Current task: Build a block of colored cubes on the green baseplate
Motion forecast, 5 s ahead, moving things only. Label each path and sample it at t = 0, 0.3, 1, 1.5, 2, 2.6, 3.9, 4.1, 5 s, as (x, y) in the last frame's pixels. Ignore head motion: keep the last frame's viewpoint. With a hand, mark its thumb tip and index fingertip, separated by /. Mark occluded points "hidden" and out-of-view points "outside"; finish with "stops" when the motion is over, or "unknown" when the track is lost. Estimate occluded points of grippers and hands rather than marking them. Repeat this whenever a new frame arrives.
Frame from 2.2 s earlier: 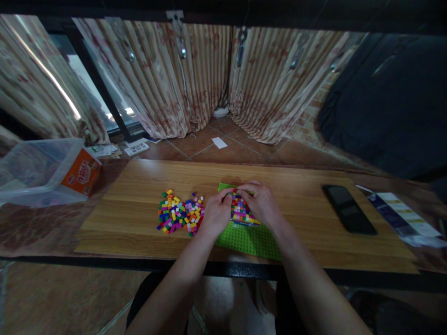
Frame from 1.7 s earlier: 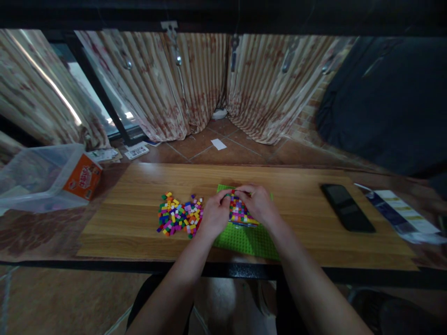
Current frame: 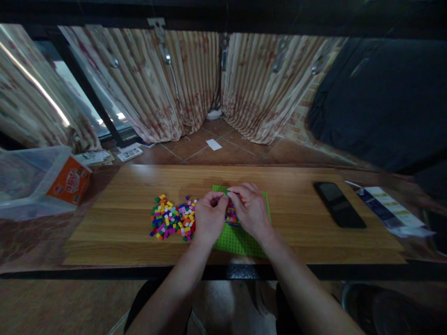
small green cube: (228, 193) (239, 184) hidden hidden (233, 193) stops
right hand: (230, 192)/(225, 194) (242, 186)/(237, 187) (235, 193)/(230, 194) (234, 193)/(230, 195) (239, 193)/(231, 192) (238, 192)/(231, 194) (242, 189)/(236, 187) (230, 195)/(226, 196) (242, 193)/(237, 195)

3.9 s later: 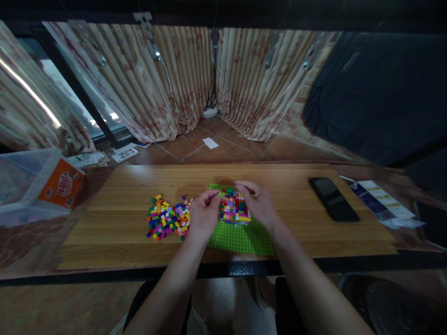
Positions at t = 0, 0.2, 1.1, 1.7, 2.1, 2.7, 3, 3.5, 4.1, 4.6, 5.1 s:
small magenta cube: hidden hidden hidden hidden (210, 196) (214, 192) (221, 191) (223, 190) (223, 194) hidden hidden
left hand: (222, 196)/(223, 191) (225, 195)/(226, 191) (221, 199)/(223, 193) (222, 199)/(226, 195) (197, 182)/(213, 184) (203, 182)/(217, 181) (223, 195)/(226, 192) (223, 194)/(225, 193) (217, 194)/(220, 194) stops
right hand: (238, 187)/(231, 185) (225, 194)/(222, 194) (238, 191)/(233, 193) (237, 193)/(232, 196) (241, 185)/(236, 184) (219, 198)/(212, 194) (227, 192)/(220, 187) (227, 190)/(221, 192) (226, 194)/(222, 197) stops

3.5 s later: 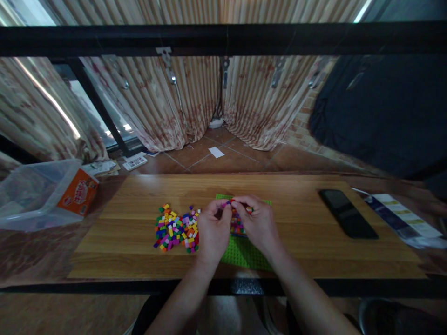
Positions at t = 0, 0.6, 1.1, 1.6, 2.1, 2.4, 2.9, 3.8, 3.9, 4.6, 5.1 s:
small purple cube: hidden (222, 204) (224, 205) (224, 206) (225, 206) (226, 206) (226, 207) (230, 202) (230, 202) (243, 201) (234, 207)
right hand: (235, 202)/(230, 204) (234, 205)/(230, 208) (233, 203)/(231, 206) (232, 204)/(229, 206) (234, 199)/(231, 202) (232, 200)/(229, 203) (233, 201)/(228, 204) (233, 204)/(227, 204) (234, 204)/(226, 205) (245, 202)/(241, 203) (237, 205)/(234, 207)

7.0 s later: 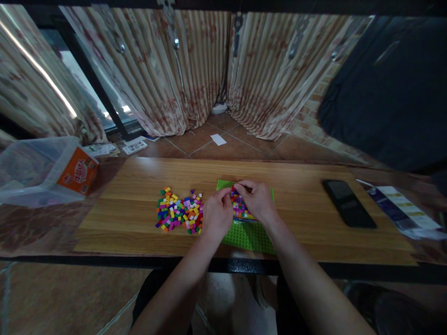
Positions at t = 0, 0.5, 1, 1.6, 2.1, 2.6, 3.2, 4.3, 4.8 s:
left hand: (227, 195)/(234, 190) (226, 193)/(230, 188) (231, 191)/(231, 180) (235, 192)/(235, 181) (232, 198)/(231, 185) (232, 199)/(232, 186) (233, 201)/(229, 190) (177, 189)/(178, 185) (180, 191)/(181, 187)
right hand: (236, 185)/(232, 189) (243, 180)/(236, 185) (235, 189)/(229, 189) (238, 188)/(235, 191) (241, 190)/(239, 190) (240, 188)/(240, 187) (253, 181)/(250, 180) (197, 240)/(202, 227) (192, 228)/(194, 222)

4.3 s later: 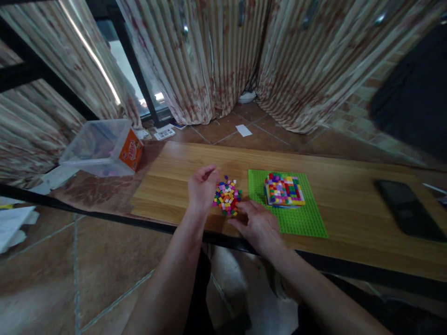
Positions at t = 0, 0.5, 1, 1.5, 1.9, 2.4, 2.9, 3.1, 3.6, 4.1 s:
left hand: (219, 171)/(218, 168) (221, 173)/(221, 169) (230, 179)/(230, 176) (234, 182)/(236, 180) (235, 181)/(237, 180) (236, 176)/(236, 178) (216, 175)/(221, 173) (209, 173)/(214, 172) (212, 173)/(215, 171) (220, 176)/(222, 175)
right hand: (231, 220)/(235, 210) (226, 209)/(227, 204) (239, 203)/(233, 203) (236, 203)/(232, 201) (242, 198)/(238, 199) (242, 194)/(238, 192) (246, 183)/(240, 177) (239, 194)/(235, 182) (236, 191)/(229, 185) (240, 192)/(233, 191)

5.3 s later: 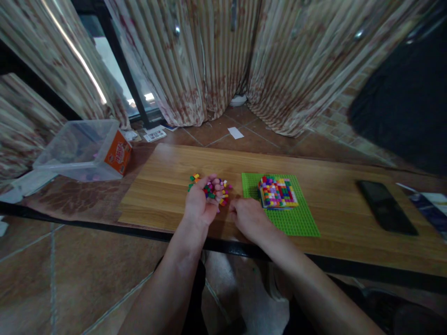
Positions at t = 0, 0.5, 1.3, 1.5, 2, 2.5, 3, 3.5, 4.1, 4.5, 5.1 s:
handful of colored cubes: (210, 191) (228, 197) (245, 190) (249, 190) (251, 190) (254, 189) (253, 189) (255, 180) (258, 179) hidden hidden
left hand: (212, 178)/(214, 176) (229, 182)/(235, 182) (248, 179)/(254, 177) (253, 180)/(258, 177) (254, 178)/(260, 179) (258, 179)/(261, 179) (255, 179)/(260, 178) (249, 168)/(261, 165) (254, 167)/(264, 163) (281, 175)/(272, 181) (284, 180)/(273, 182)
right hand: (235, 211)/(230, 216) (233, 188)/(228, 190) (302, 177)/(298, 176) (297, 180)/(292, 180) (274, 179)/(270, 178) (271, 179)/(269, 174) (272, 178)/(269, 174) (285, 175)/(281, 173) (267, 183)/(264, 183) (275, 179)/(271, 181) (284, 177)/(278, 179)

